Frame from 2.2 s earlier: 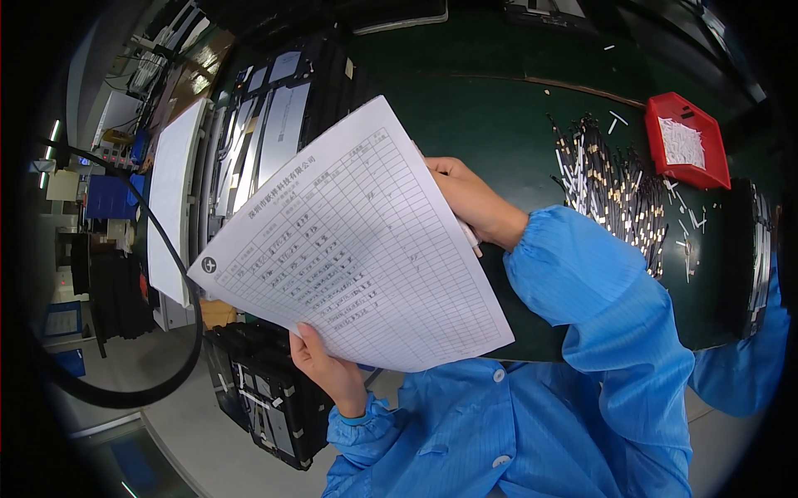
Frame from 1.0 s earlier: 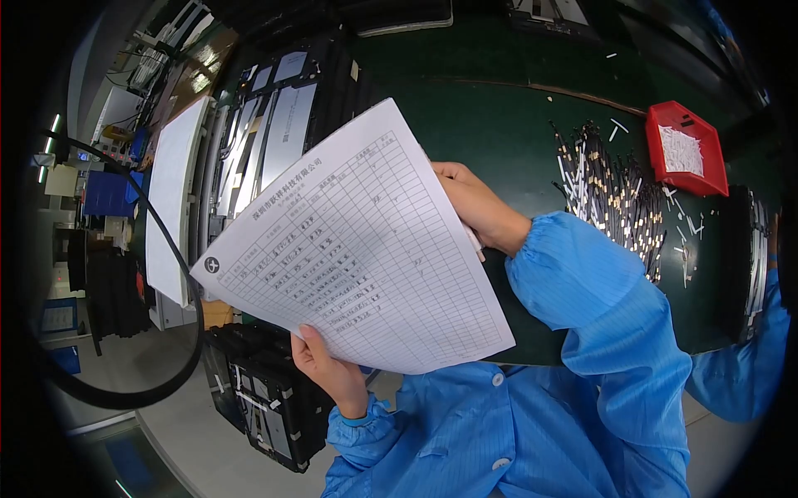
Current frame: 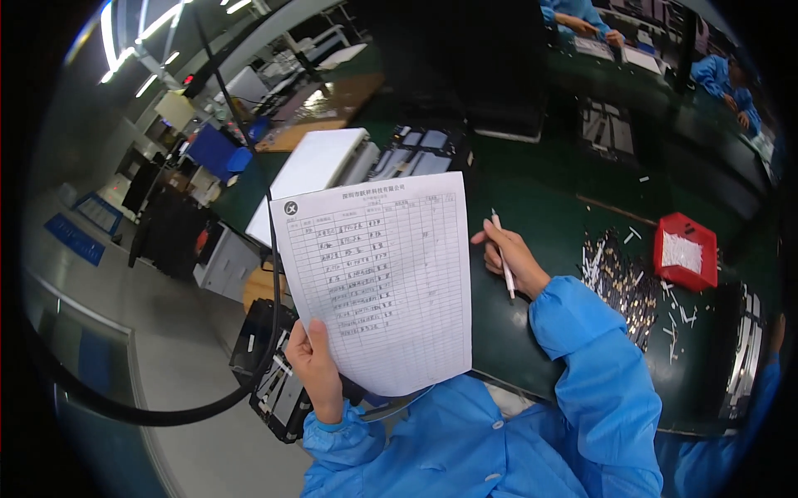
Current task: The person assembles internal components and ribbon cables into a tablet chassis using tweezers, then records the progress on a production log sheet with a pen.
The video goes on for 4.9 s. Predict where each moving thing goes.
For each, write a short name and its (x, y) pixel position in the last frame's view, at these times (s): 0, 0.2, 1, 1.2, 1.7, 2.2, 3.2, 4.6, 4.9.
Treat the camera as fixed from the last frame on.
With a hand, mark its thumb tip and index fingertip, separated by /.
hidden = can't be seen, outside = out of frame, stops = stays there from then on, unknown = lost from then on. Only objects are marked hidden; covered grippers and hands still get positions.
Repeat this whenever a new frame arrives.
production log sheet: (380, 280) (351, 291) (276, 210) (271, 189) (292, 190) (296, 197) (305, 197) stops
white pen: (503, 254) (502, 255) (496, 257) (496, 257) (499, 263) (500, 263) hidden (333, 207) (337, 205)
left hand: (313, 321)/(326, 313) (286, 329)/(299, 323) (218, 197)/(231, 196) (222, 176)/(234, 174) (254, 174)/(254, 177) (263, 177)/(263, 169) (270, 177)/(271, 172) (275, 177)/(277, 181) (272, 176)/(276, 186)

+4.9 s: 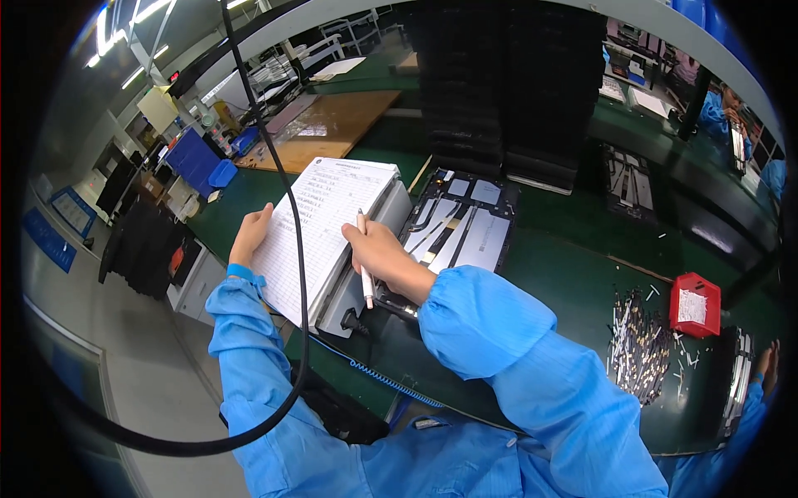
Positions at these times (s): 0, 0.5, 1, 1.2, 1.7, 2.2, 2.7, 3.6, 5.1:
white pen: (365, 259) (369, 253) (350, 217) (351, 216) (287, 222) hidden hidden hidden hidden
black and silver tablet chassis: (738, 382) (738, 382) (738, 382) (738, 382) (738, 382) (738, 382) (718, 384) (721, 423) (568, 359)
stack of tablet chassis: (724, 380) (724, 380) (724, 380) (724, 380) (724, 380) (724, 380) (699, 386) (713, 418) (563, 364)
left hand: (268, 205)/(271, 215) (273, 209)/(273, 218) (318, 219)/(328, 225) (345, 237)/(348, 239) (279, 233)/(272, 230) unknown
right hand: (346, 226)/(351, 236) (351, 222)/(356, 223) (334, 177)/(338, 193) (337, 181)/(348, 200) (667, 468)/(651, 441) unknown

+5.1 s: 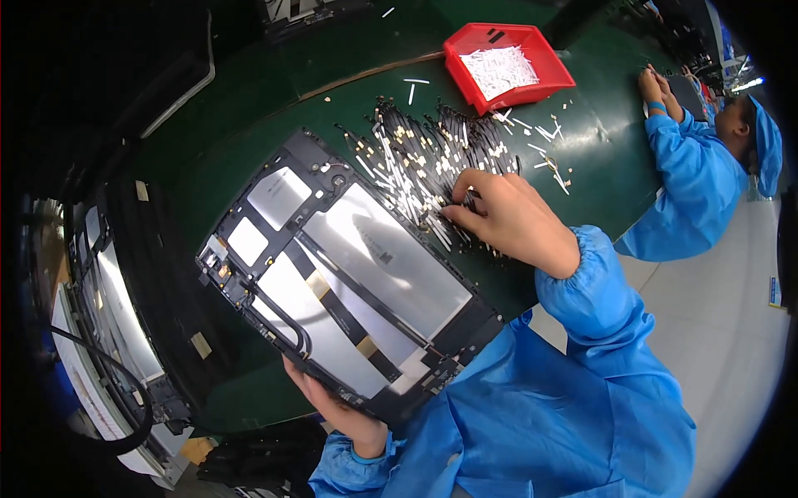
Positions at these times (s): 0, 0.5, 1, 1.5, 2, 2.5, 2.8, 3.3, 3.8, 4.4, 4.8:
thin black ribbon cable: hidden (477, 210) (427, 377) (432, 325) (416, 338) (387, 299) (359, 299) (307, 318) (318, 319) (375, 426) (371, 415)
left hand: (307, 387)/(288, 349) (287, 402)/(258, 361) (416, 429)/(397, 419) (365, 453)/(372, 414) (325, 434)/(363, 408) (365, 390)/(331, 387) (336, 398)/(325, 386) (345, 399)/(328, 390) (365, 394)/(331, 383) (382, 428)/(370, 415) (376, 417)/(366, 409)
right hand: (455, 214)/(464, 207) (470, 200)/(474, 201) (402, 423)/(391, 412) (388, 379)/(383, 369) (399, 370)/(390, 369) (391, 378)/(377, 371) (391, 388)/(383, 378) (383, 388)/(373, 378) (384, 394)/(370, 385) (383, 411)/(371, 396) (378, 408)/(366, 393)

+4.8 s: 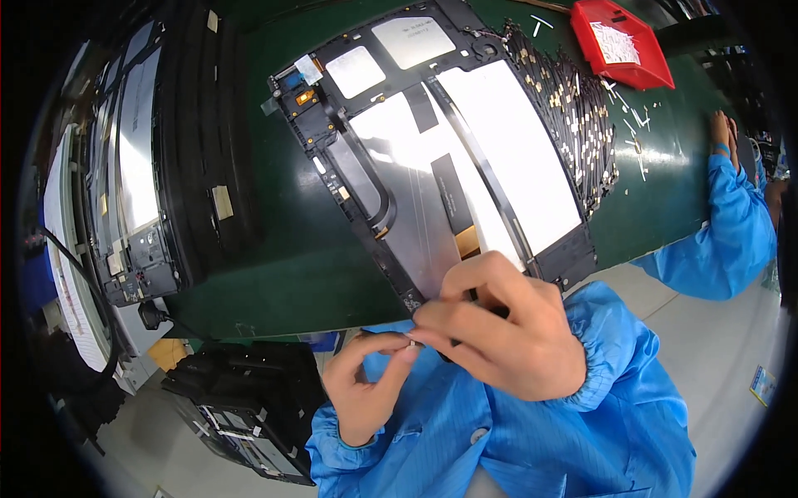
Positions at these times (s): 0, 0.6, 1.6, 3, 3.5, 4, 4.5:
thin black ribbon cable: (415, 345) (445, 378) (363, 295) (424, 205) (420, 196) (415, 192) (414, 183)
left hand: (411, 351)/(402, 338) (429, 343)/(368, 307) (416, 271)/(398, 256) (415, 203)/(413, 194) (410, 204)/(406, 198) (425, 211)/(401, 170) (405, 306)/(399, 162)
right hand: (436, 334)/(435, 308) (484, 377)/(457, 380) (482, 319)/(464, 294) (475, 317)/(456, 295) (475, 321)/(453, 298) (470, 319)/(458, 299) (473, 345)/(470, 282)

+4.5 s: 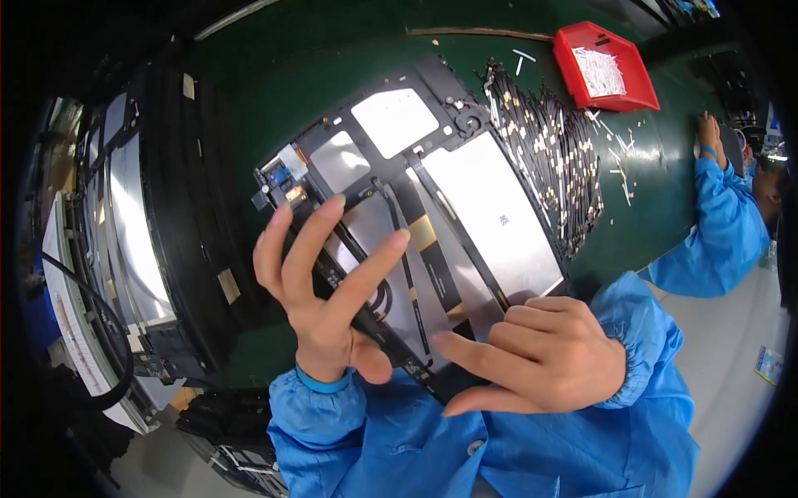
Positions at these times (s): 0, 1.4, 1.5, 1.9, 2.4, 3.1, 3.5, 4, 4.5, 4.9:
black and silver tablet chassis: (418, 230) (499, 26) outside outside outside stops
thin black ribbon cable: (407, 268) (449, 24) outside outside hidden hidden hidden hidden hidden hidden
thin black ribbon cable: hidden hidden hidden hidden hidden (587, 181) (569, 291) (440, 292) (412, 265) (512, 295)
left hand: (409, 386)/(391, 242) (388, 395)/(369, 318) (389, 384)/(374, 316) (389, 373)/(380, 318) (364, 363)/(362, 318) (375, 357)/(358, 324) (495, 356)/(480, 312) (463, 378)/(474, 383) (399, 397)/(391, 365) (449, 418)/(418, 358)
right hand: (467, 399)/(462, 350) (638, 38)/(608, 22) outside outside (546, 98)/(553, 91) (590, 195)/(588, 185) (602, 337)/(607, 327) (504, 384)/(489, 373) (453, 347)/(454, 336) (466, 322)/(461, 317)

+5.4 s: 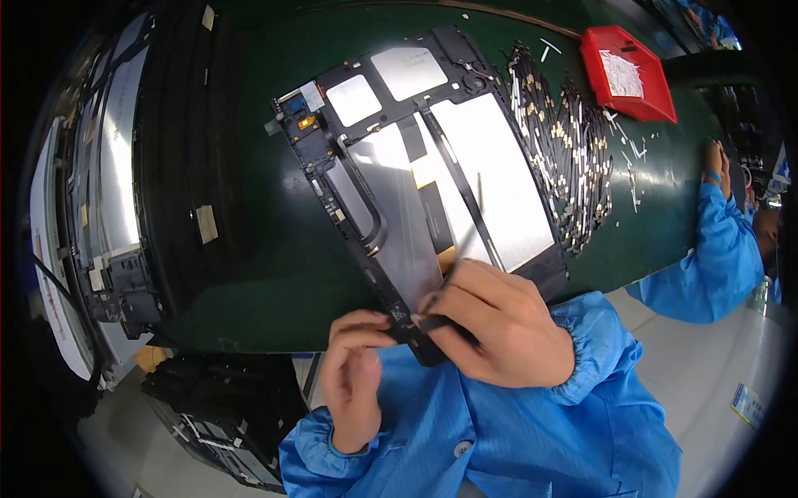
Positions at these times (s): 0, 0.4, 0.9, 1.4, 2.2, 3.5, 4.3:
thin black ribbon cable: (466, 247) (445, 214) (378, 216) hidden hidden (347, 358) (356, 298)
left hand: (371, 352)/(387, 340) (399, 317)/(378, 306) (387, 321)/(375, 312) (367, 311)/(351, 307) (356, 365)/(343, 351) (400, 317)/(383, 307) (406, 282)/(398, 267)
right hand: (439, 325)/(438, 310) (440, 321)/(438, 302) (435, 326)/(430, 304) (410, 330)/(412, 311) (424, 378)/(402, 355) (635, 119)/(640, 100) (453, 328)/(442, 304)

